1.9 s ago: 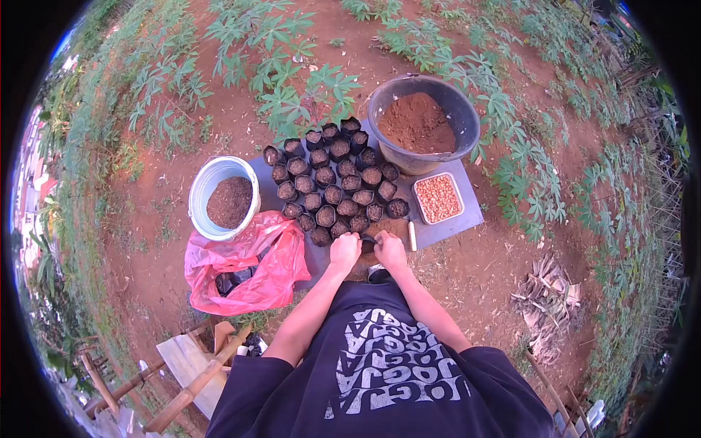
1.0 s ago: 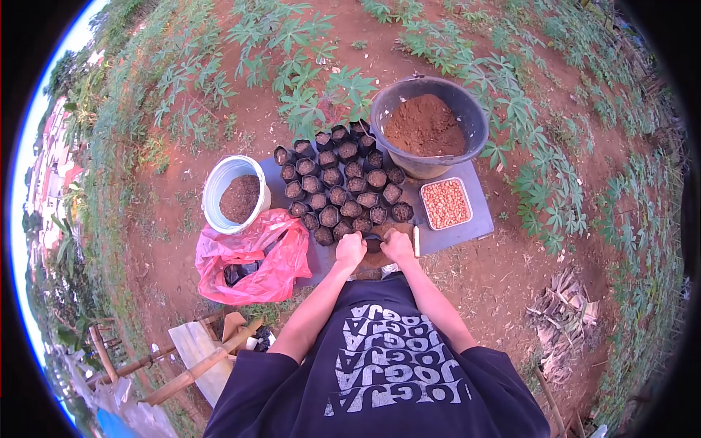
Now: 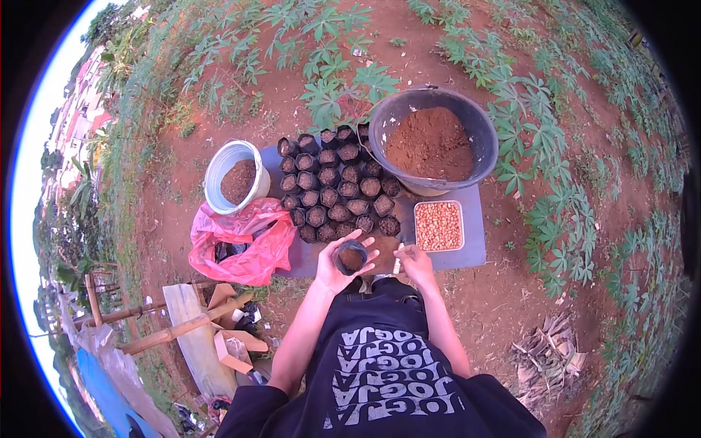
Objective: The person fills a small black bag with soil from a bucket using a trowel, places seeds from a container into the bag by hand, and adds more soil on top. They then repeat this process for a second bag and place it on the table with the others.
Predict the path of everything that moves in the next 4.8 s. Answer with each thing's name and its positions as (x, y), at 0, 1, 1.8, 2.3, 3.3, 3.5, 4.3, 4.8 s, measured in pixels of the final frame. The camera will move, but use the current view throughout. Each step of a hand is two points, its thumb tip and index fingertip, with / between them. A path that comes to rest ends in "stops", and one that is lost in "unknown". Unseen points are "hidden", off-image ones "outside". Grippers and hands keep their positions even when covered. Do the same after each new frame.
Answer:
small black planting bag: (350, 258) (285, 275) (205, 191) (213, 192) (210, 190) (205, 192) (206, 188) (213, 185)
small trowel with wooden handle: (400, 251) (402, 255) (243, 177) hidden hidden (252, 179) (239, 173) (242, 172)
left hand: (341, 237)/(361, 233) (271, 258)/(279, 262) (197, 184)/(205, 181) (205, 183)/(213, 181) (200, 183)/(208, 180) (197, 186)/(204, 182) (197, 182)/(206, 179) (202, 178)/(211, 176)
right hand: (396, 252)/(400, 255) (393, 271)/(398, 270) (230, 182)/(241, 180) (252, 171)/(258, 167) (242, 181)/(254, 180) (237, 183)/(249, 180) (225, 178)/(237, 177) (230, 180)/(241, 179)

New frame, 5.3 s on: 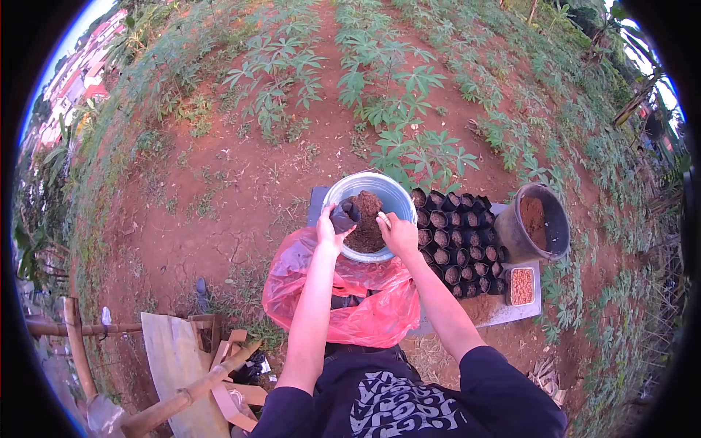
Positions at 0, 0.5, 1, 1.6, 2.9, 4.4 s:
small black planting bag: (344, 217) (346, 214) (359, 214) (363, 214) (357, 206) (356, 211)
left hand: (330, 203)/(339, 203) (333, 202)/(339, 202) (345, 202)/(353, 201) (352, 201)/(359, 203) (345, 198)/(359, 197) (342, 204)/(354, 201)

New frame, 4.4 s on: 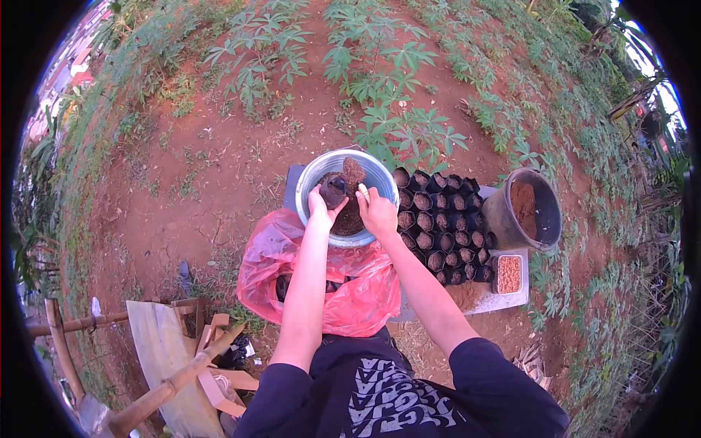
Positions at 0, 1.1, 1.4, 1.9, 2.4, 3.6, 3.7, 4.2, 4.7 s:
small trowel with wooden handle: (358, 183) (361, 177) (361, 177) (355, 185) (363, 184) (371, 185) (374, 184) (388, 190) (360, 194)
right hand: (359, 194)/(371, 198) (364, 191)/(373, 189) (362, 191)/(371, 189) (364, 192)/(370, 192) (375, 181)/(378, 179) (390, 171)/(387, 183) (394, 169)/(392, 182) (402, 179)/(402, 187) (364, 197)/(372, 194)

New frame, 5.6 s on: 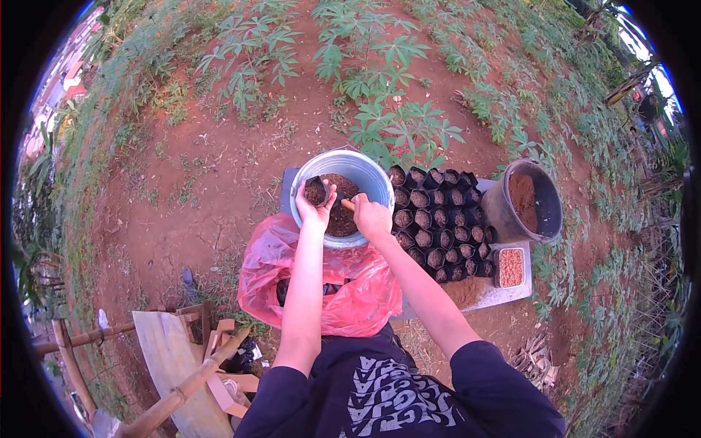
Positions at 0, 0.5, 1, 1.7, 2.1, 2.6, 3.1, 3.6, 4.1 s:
small black planting bag: (315, 192) (320, 195) (327, 192) (349, 209) (428, 241) (459, 294) stops
small trowel with wooden handle: (345, 203) (353, 187) (361, 185) (365, 204) (367, 214) stops
left hand: (301, 183)/(319, 179) (304, 187)/(319, 183) (313, 188)/(329, 182) (337, 199)/(354, 197) (382, 205)/(368, 192) (462, 294)/(458, 287) (463, 289)/(459, 282) (464, 291)/(456, 285) (468, 292)/(454, 286)
right hand: (357, 200)/(359, 203) (378, 192)/(374, 194) (381, 203)/(383, 197) (369, 209)/(372, 207) (454, 244)/(452, 242) (478, 294)/(475, 291) (477, 288)/(475, 283) (474, 295)/(473, 295) (482, 295)/(481, 296)

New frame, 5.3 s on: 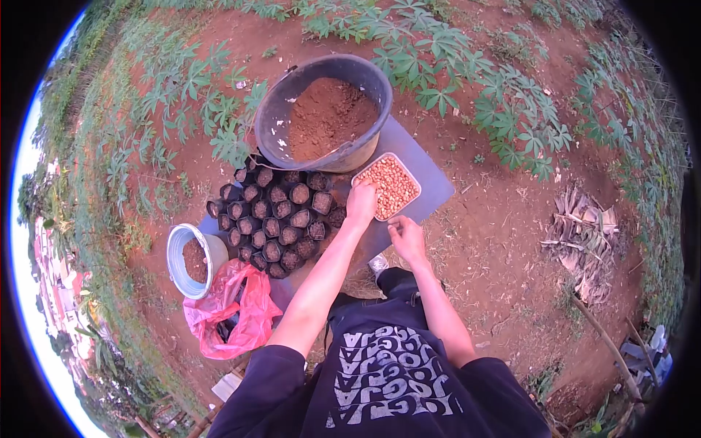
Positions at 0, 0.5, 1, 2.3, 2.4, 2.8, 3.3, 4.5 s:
small black planting bag: (336, 219) (336, 219) (336, 219) (336, 219) (336, 219) (336, 219) (336, 219) (331, 259)
left hand: (376, 194)/(377, 187) (375, 193)/(375, 188) (360, 212)/(357, 207) (325, 267)/(327, 262) (326, 266)/(327, 262) (326, 268)/(326, 264) (325, 264)/(324, 265) (327, 274)/(322, 261)
right hand: (392, 227)/(393, 222) (394, 216)/(395, 214) (389, 211)/(390, 208) (339, 248)/(341, 242) (340, 250)/(341, 244) (345, 249)/(348, 244) (348, 248)/(349, 242) (346, 262)/(342, 253)

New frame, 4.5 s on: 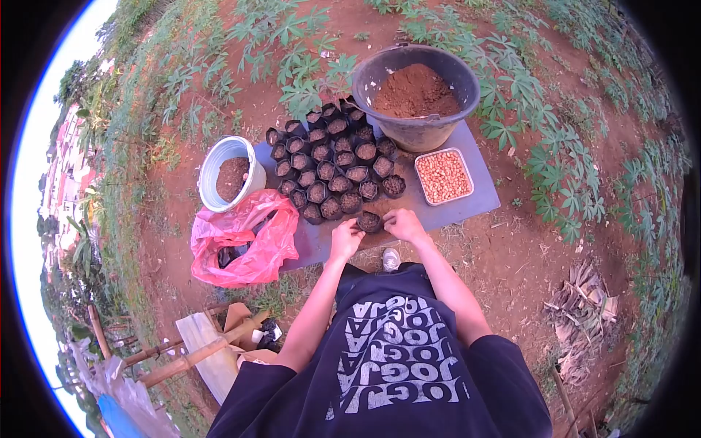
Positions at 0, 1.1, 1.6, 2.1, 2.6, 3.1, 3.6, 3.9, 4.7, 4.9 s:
small black planting bag: (370, 222) (372, 222) (373, 222) (373, 222) (375, 222) (375, 222) (371, 221) (348, 221) (212, 217) (204, 192)
left hand: (362, 233)/(361, 220) (358, 230)/(359, 221) (354, 236)/(358, 222) (362, 232)/(365, 220) (355, 231)/(357, 218) (377, 236)/(365, 212) (373, 235)/(362, 213) (350, 241)/(341, 211) (202, 209)/(209, 201) (194, 188)/(201, 180)
right hand: (385, 227)/(384, 219) (389, 222)/(386, 216) (397, 216)/(392, 208) (388, 218)/(383, 214) (395, 210)/(391, 207) (387, 231)/(383, 210) (379, 232)/(375, 208) (357, 233)/(348, 210) (223, 179)/(222, 172) (241, 181)/(243, 176)

